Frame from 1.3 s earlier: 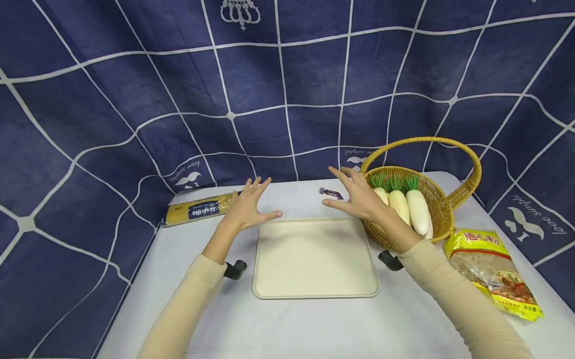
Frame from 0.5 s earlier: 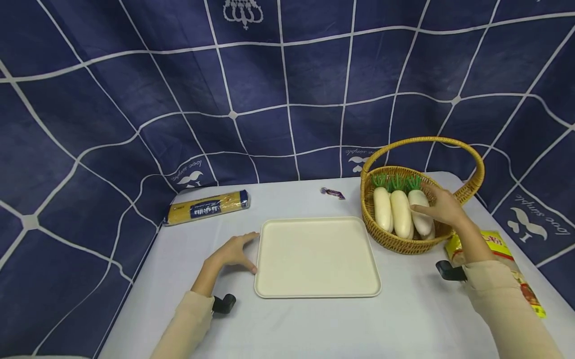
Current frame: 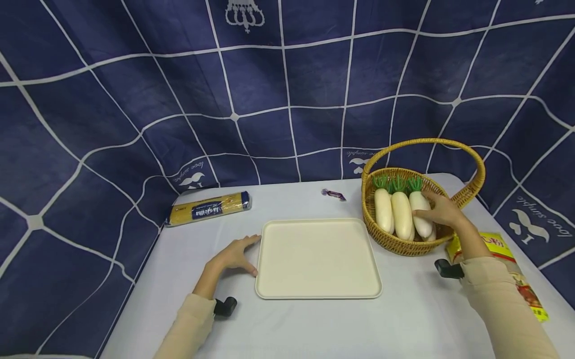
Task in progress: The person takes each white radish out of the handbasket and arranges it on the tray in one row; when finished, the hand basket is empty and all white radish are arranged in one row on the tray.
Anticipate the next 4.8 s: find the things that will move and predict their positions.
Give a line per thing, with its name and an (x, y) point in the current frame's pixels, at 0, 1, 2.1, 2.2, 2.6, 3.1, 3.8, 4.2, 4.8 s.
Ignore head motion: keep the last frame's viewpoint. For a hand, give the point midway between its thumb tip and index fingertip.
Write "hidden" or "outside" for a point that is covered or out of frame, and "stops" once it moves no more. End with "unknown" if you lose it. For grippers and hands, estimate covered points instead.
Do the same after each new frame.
white radish with green top: (421, 215) (419, 209) (399, 226) (397, 229) (386, 239) (361, 242) (324, 238) (307, 242) (290, 251)
right hand: (419, 202) (419, 196) (401, 213) (399, 215) (386, 225) (360, 228) (321, 226) (303, 230) (285, 239)

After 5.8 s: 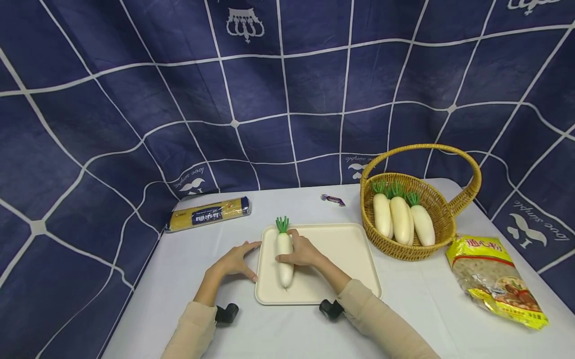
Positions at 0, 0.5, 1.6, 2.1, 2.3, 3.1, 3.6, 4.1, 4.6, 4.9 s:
cream-white radish with green top: (401, 219) (401, 219) (401, 219) (401, 219) (401, 219) (401, 221) (400, 220) (399, 217) (397, 221) (391, 228)
right hand: (278, 247) (285, 244) (358, 219) (393, 206) (397, 204) (398, 205) (399, 205) (400, 201) (397, 204) (392, 211)

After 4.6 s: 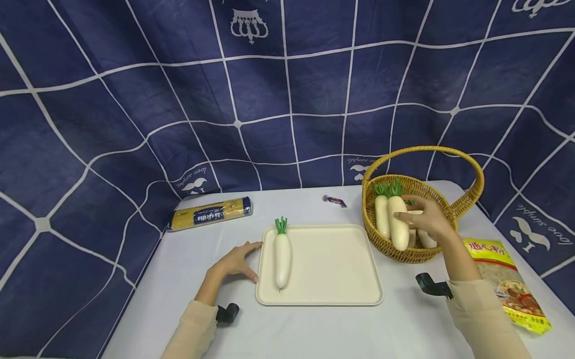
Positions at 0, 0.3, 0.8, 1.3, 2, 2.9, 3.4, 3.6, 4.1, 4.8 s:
cream-white radish with green top: (399, 222) (393, 229) (384, 241) (374, 248) (351, 249) (317, 251) (308, 256) (307, 257) (303, 260) (300, 264)
right hand: (399, 206) (394, 212) (384, 223) (374, 230) (349, 233) (313, 236) (304, 241) (301, 243) (298, 246) (295, 249)

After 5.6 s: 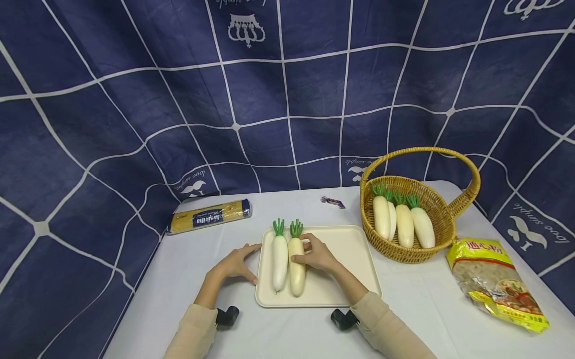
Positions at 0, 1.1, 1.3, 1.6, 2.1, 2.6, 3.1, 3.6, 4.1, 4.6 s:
right hand: (293, 252) (299, 249) (307, 244) (326, 231) (362, 211) (377, 204) (377, 204) (376, 207) (377, 207) (382, 203)

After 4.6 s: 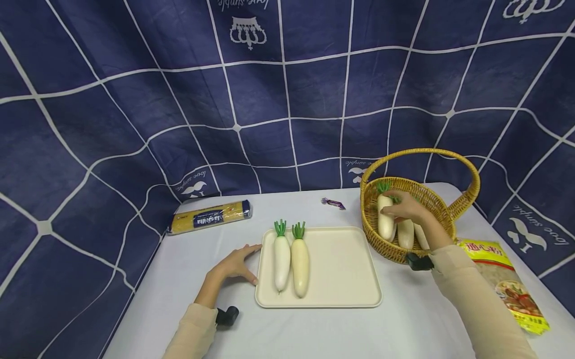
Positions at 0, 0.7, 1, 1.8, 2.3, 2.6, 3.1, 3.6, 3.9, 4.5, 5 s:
cream-white radish with green top: (385, 216) (387, 214) (386, 218) (387, 237) (369, 246) (354, 247) (336, 250) (326, 256) (323, 259) (320, 262) (317, 264)
right hand: (382, 204) (388, 201) (388, 204) (388, 224) (368, 233) (352, 233) (334, 238) (324, 243) (321, 246) (317, 249) (314, 251)

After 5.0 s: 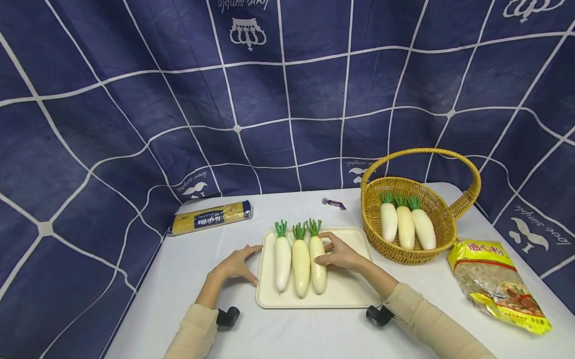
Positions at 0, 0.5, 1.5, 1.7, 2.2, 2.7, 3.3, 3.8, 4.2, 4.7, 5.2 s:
right hand: (314, 251) (316, 251) (316, 252) (317, 253) (315, 252) (324, 244) (362, 218) (382, 204) (385, 203) (383, 204) (379, 207)

